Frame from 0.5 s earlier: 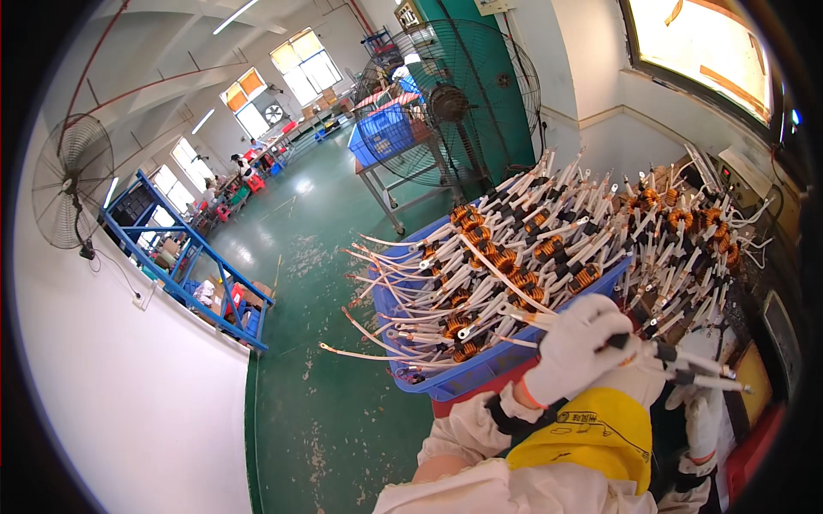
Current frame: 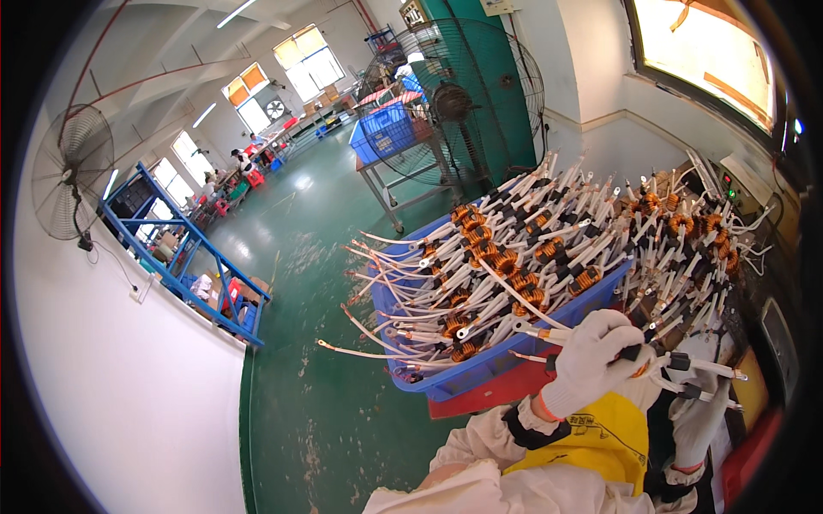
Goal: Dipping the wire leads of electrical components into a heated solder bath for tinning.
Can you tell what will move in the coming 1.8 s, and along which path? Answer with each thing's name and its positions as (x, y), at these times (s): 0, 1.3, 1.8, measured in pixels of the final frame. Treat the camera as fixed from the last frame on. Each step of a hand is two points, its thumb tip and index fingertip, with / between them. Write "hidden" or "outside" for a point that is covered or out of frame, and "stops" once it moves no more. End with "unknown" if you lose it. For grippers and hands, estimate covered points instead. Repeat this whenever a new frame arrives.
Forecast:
copper toroidal coil with white wire leads: (620, 356) (705, 388) (696, 394)
left hand: (642, 349)/(636, 337) (645, 340)/(639, 297) (657, 373)/(669, 348)
right hand: (726, 375)/(700, 365) (670, 420)/(685, 393) (700, 407)/(684, 381)

